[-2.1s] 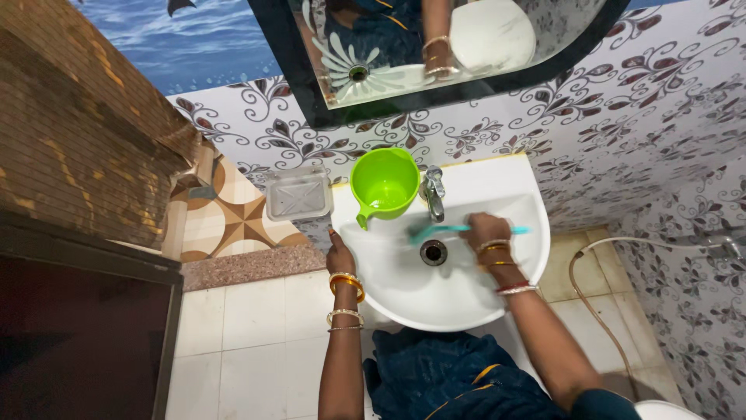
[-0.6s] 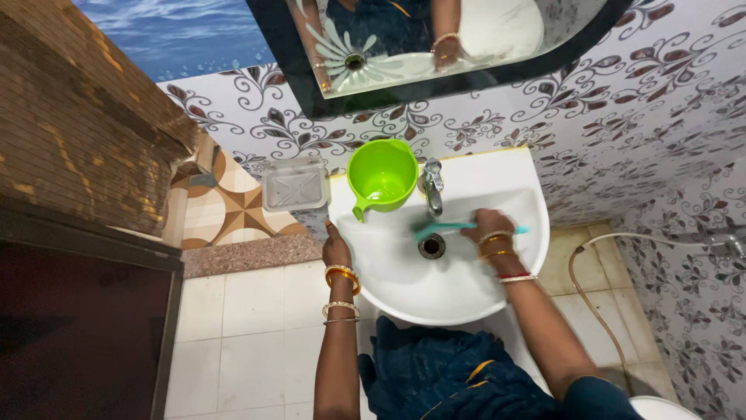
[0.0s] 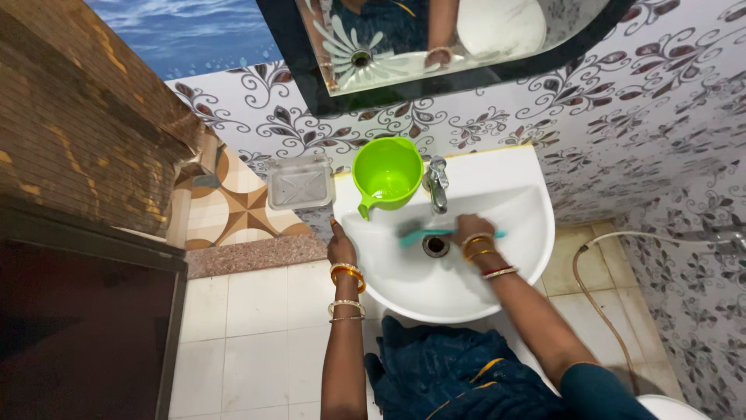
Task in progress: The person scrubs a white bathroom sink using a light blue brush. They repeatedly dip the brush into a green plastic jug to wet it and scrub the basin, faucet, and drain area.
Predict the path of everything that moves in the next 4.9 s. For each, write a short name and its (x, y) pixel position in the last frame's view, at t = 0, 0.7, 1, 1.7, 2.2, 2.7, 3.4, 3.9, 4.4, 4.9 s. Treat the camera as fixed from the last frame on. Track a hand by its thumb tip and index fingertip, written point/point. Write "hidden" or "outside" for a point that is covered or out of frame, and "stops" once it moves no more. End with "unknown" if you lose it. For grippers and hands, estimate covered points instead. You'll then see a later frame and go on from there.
light blue scrub brush: (448, 232) (423, 244) (449, 254) (464, 267) (465, 269) (459, 266) (455, 275) (459, 269) (460, 263) (463, 268)
left hand: (332, 222)/(350, 240) (331, 221)/(349, 238) (332, 221)/(350, 239) (333, 223)/(348, 238) (333, 220)/(348, 239) (334, 222)/(331, 239) (338, 220)/(335, 230) (340, 222)/(334, 232) (341, 222)/(337, 234) (342, 221)/(339, 235)
right hand: (443, 240)/(461, 230) (432, 255)/(441, 247) (459, 261)/(449, 252) (471, 280)/(471, 271) (468, 288)/(470, 278) (455, 291)/(457, 277) (456, 297)/(459, 284) (463, 286)/(464, 275) (467, 282)/(467, 269) (473, 285)/(472, 272)

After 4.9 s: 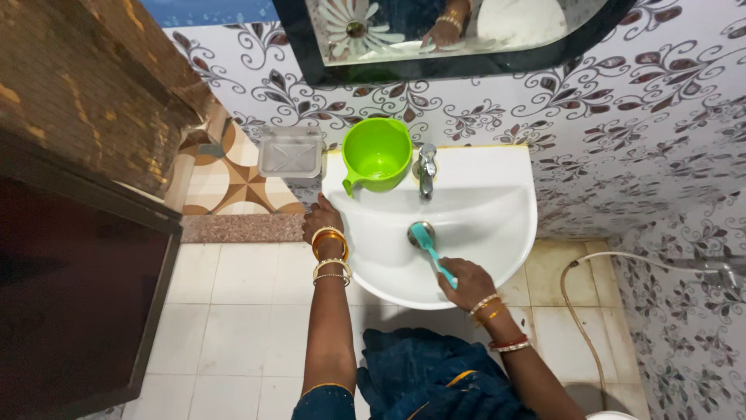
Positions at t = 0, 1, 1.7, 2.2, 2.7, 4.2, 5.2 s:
light blue scrub brush: (434, 254) (430, 251) (441, 258) (436, 252) (426, 255) (430, 262) (459, 249)
right hand: (440, 272)/(442, 259) (431, 270)/(434, 259) (436, 278)/(439, 266) (435, 267)/(439, 257) (421, 270)/(427, 258) (438, 283)/(436, 267) (468, 270)/(466, 254)

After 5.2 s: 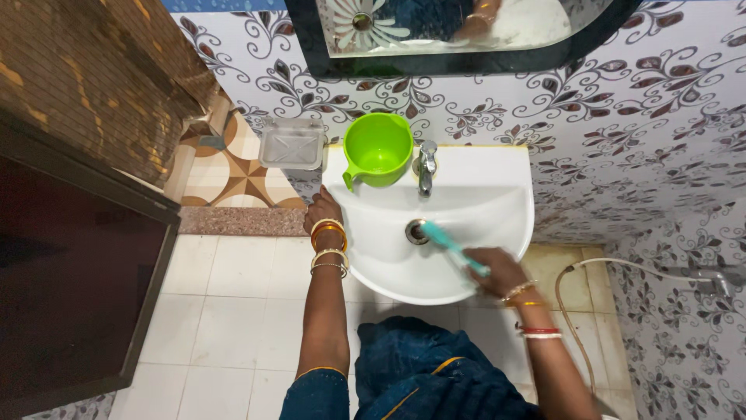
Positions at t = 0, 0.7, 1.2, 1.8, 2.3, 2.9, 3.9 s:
light blue scrub brush: (457, 249) (476, 230) (469, 233) (416, 241) (462, 247) (388, 250) (471, 277)
right hand: (464, 269)/(463, 254) (486, 248)/(486, 234) (481, 253)/(481, 240) (415, 253)/(420, 242) (448, 261)/(455, 253) (396, 261)/(400, 253) (490, 288)/(485, 274)

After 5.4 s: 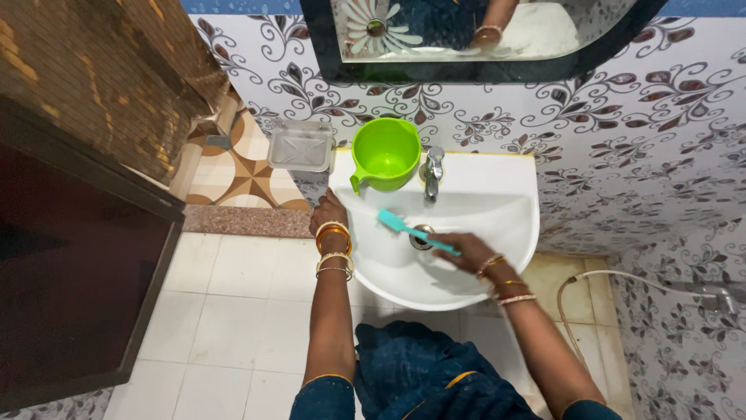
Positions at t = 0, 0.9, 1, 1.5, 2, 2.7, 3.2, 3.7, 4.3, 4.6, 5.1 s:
light blue scrub brush: (417, 233) (416, 229) (408, 228) (415, 227) (495, 220) (427, 231) (517, 213) (401, 258) (486, 248) (432, 280) (432, 277)
right hand: (436, 254)/(429, 237) (438, 252)/(432, 233) (432, 249)/(423, 231) (437, 248)/(429, 229) (513, 235)/(502, 217) (445, 246)/(438, 228) (541, 226)/(525, 210) (416, 268)/(417, 258) (477, 264)/(484, 257) (444, 295)/(446, 281) (433, 294)/(437, 281)

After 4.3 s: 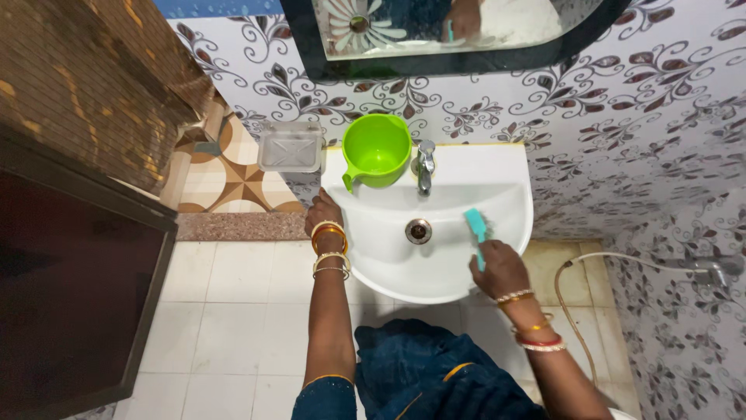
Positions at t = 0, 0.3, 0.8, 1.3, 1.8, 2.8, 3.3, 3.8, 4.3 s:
light blue scrub brush: (479, 239) (427, 274) (427, 271) (437, 246) (431, 250) (425, 249) (427, 249) (441, 253) (444, 240)
right hand: (471, 256)/(478, 249) (440, 288)/(441, 274) (429, 288)/(432, 274) (438, 268)/(442, 256) (437, 267)/(440, 254) (441, 266)/(442, 251) (435, 268)/(436, 255) (450, 271)/(449, 259) (451, 261)/(449, 247)

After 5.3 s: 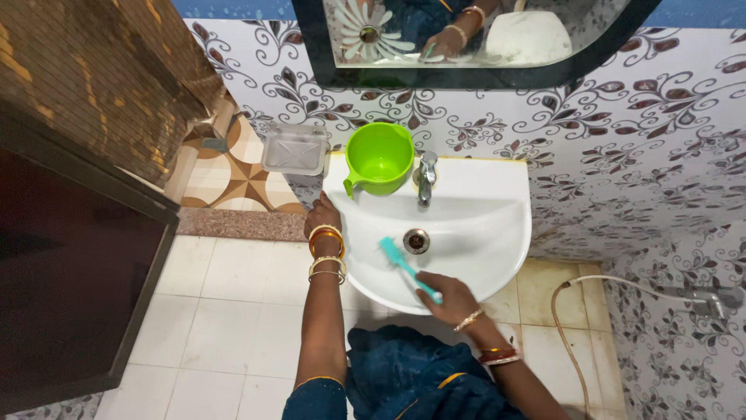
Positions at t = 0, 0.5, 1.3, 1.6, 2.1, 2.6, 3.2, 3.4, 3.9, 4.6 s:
light blue scrub brush: (409, 271) (395, 247) (391, 267) (464, 261) (494, 246) (488, 241) (439, 267) (470, 275) (449, 280) (470, 236)
right hand: (419, 291)/(420, 276) (394, 264)/(399, 253) (408, 272)/(404, 269) (465, 268)/(472, 263) (494, 269)/(496, 254) (490, 264)/(492, 253) (449, 285)/(448, 270) (479, 288)/(476, 274) (464, 284)/(458, 277) (487, 254)/(477, 242)

